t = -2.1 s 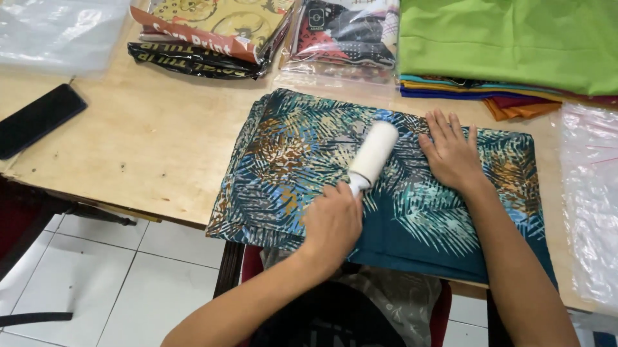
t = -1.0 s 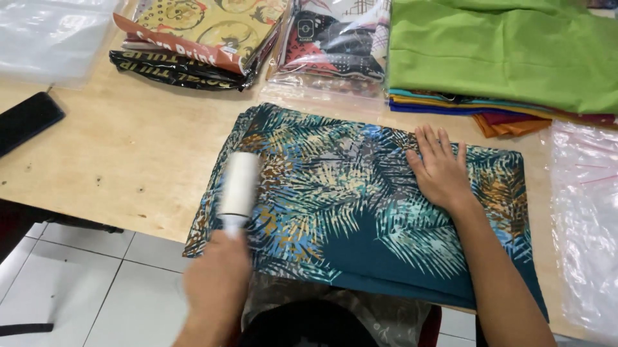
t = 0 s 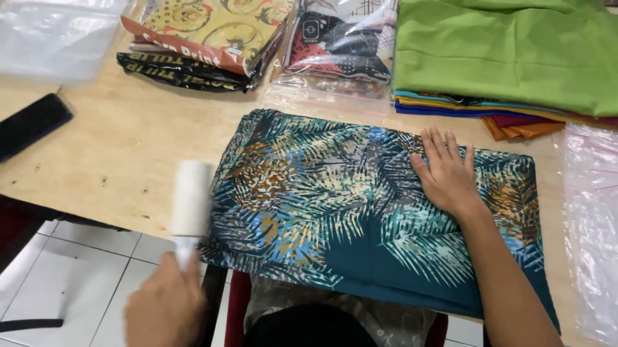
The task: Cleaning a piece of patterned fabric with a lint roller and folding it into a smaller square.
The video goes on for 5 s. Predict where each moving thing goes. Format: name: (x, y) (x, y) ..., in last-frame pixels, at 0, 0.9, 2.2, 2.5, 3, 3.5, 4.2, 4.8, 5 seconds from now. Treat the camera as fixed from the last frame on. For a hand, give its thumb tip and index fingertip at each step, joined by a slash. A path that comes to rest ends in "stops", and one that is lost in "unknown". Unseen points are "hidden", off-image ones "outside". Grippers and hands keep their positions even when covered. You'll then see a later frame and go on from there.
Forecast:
white lint roller: (191, 210) (194, 216) (385, 194) (399, 129) (367, 135) (402, 189) (401, 269) (428, 192) (432, 233)
left hand: (200, 259)/(184, 275) (191, 270)/(206, 272) (353, 324)/(380, 267) (351, 333)/(379, 267) (348, 333)/(378, 270) (336, 164)/(345, 158) (380, 147)/(405, 148) (383, 149)/(404, 141) (385, 149)/(404, 142)
right hand: (412, 155)/(423, 130) (429, 143)/(435, 120) (421, 199)/(418, 185) (428, 144)/(428, 135) (398, 145)/(398, 138) (433, 199)/(433, 185) (437, 269)/(428, 255) (459, 209)/(459, 196) (469, 244)/(460, 226)

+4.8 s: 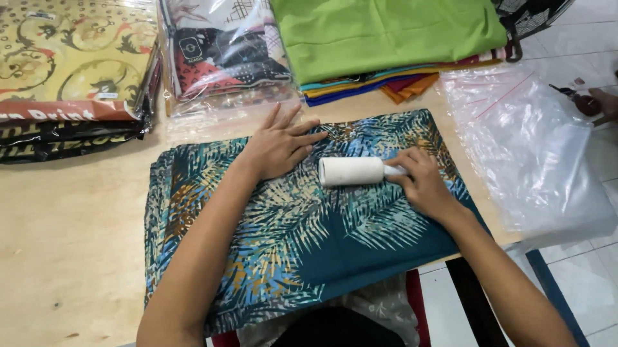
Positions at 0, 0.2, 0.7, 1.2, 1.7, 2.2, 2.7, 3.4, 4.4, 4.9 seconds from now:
white lint roller: (363, 171) (380, 205) (422, 215) (396, 155) (401, 177) (464, 176) (382, 234) (445, 252) (469, 212) (459, 190)
left hand: (311, 147)/(326, 133) (312, 147)/(326, 133) (313, 148)/(326, 132) (327, 190)/(321, 157) (324, 185)/(315, 152) (322, 185)/(311, 147) (325, 207)/(320, 160) (328, 221)/(319, 162) stops
right hand: (394, 175)/(389, 164) (412, 202)/(400, 190) (451, 216)/(444, 203) (407, 184)/(421, 179) (411, 217)/(424, 216) (460, 205)/(475, 207) (392, 272)/(406, 271) (455, 294)/(462, 288) (464, 253)/(479, 252) (459, 222)/(471, 225)

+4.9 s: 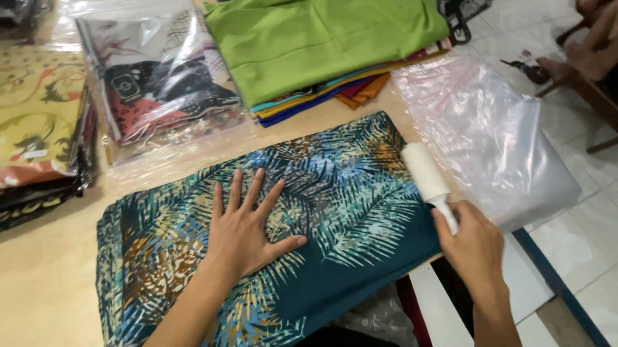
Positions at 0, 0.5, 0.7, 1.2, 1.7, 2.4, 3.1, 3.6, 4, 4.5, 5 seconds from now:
white lint roller: (430, 182) (382, 168) (415, 142) (391, 132) (316, 172) (269, 172) (183, 203) (209, 215) (158, 233) (194, 242) (168, 268)
left hand: (305, 240)/(283, 179) (307, 239)/(283, 179) (307, 240)/(285, 179) (307, 239)/(286, 177) (295, 209)/(265, 190) (280, 205)/(277, 212) (212, 242)/(187, 252) (227, 250)/(218, 263) (195, 269)/(178, 285) (212, 275)/(207, 295) (202, 312)/(187, 334)
right hand: (434, 214)/(447, 214) (393, 199)/(407, 192) (417, 172)/(431, 169) (396, 163)/(408, 158) (330, 200)/(338, 202) (293, 144)/(298, 118) (293, 145)/(298, 119) stops

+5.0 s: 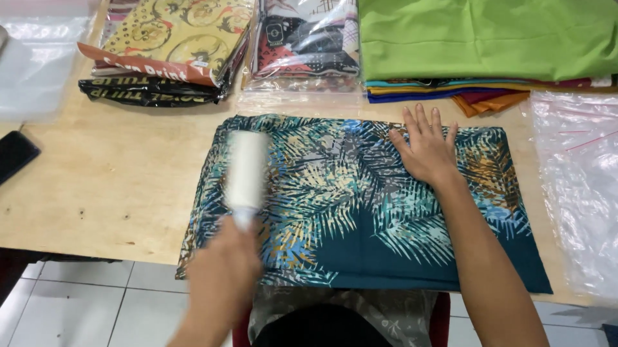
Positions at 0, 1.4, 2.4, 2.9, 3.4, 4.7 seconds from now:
white lint roller: (246, 183) (194, 251) (445, 148) (401, 210) (432, 234) (395, 144)
left hand: (256, 228)/(239, 239) (202, 290)/(189, 310) (337, 138)/(355, 130) (352, 137)/(373, 131) (351, 137)/(372, 128) (315, 220)/(312, 180)
right hand: (389, 131)/(405, 107) (388, 130)/(403, 107) (458, 178)/(460, 166) (433, 211)/(424, 195) (467, 236)/(454, 219) (422, 149)/(418, 133)

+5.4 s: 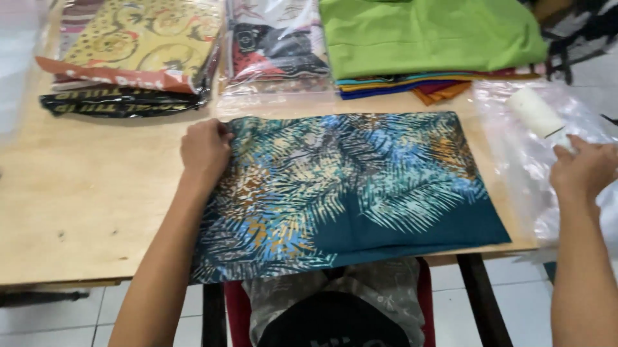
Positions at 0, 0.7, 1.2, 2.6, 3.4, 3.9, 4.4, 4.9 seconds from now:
white lint roller: (543, 120) (543, 136) stops
teal palm-leaf patterned fabric: (346, 191) (340, 191) (339, 194) (299, 194) (373, 167) (386, 185) (382, 191) (376, 188)
left hand: (231, 136)/(223, 135) (223, 152)/(187, 151) (219, 148)/(195, 165) (134, 261)/(107, 272) (441, 219)/(439, 225) (466, 247)/(445, 231) (308, 154)/(298, 157) (354, 238)/(315, 238)
right hand: (558, 144)/(567, 133) (479, 179)/(494, 188) (474, 191)/(496, 199) (174, 125)/(161, 132) (424, 87)/(394, 85) (451, 131)/(435, 124) (429, 137)/(431, 135) (362, 138)/(336, 121)

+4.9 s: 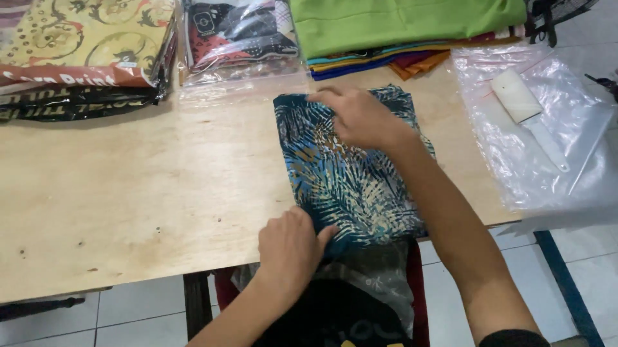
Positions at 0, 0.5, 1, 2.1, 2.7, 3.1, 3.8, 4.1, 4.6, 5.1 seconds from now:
white lint roller: (523, 108) (523, 108) (523, 108) (525, 105) (322, 144) (396, 123) (411, 130) (354, 154) (422, 145) (430, 168)
teal palm-leaf patterned fabric: (355, 172) (360, 168) (423, 197) (336, 177) stops
left hand: (336, 224)/(297, 228) (282, 212)/(270, 216) (205, 163)/(180, 161) (297, 152)/(284, 116) (307, 160)/(277, 119) stops
right hand: (338, 120)/(308, 103) (351, 82)/(343, 71) (548, 107)/(545, 124) (544, 135)/(556, 132) (336, 181)/(350, 183) (394, 163)/(411, 168) (407, 170)/(423, 180) (367, 197)/(383, 201) (412, 196)/(431, 206) (429, 210)/(443, 221)

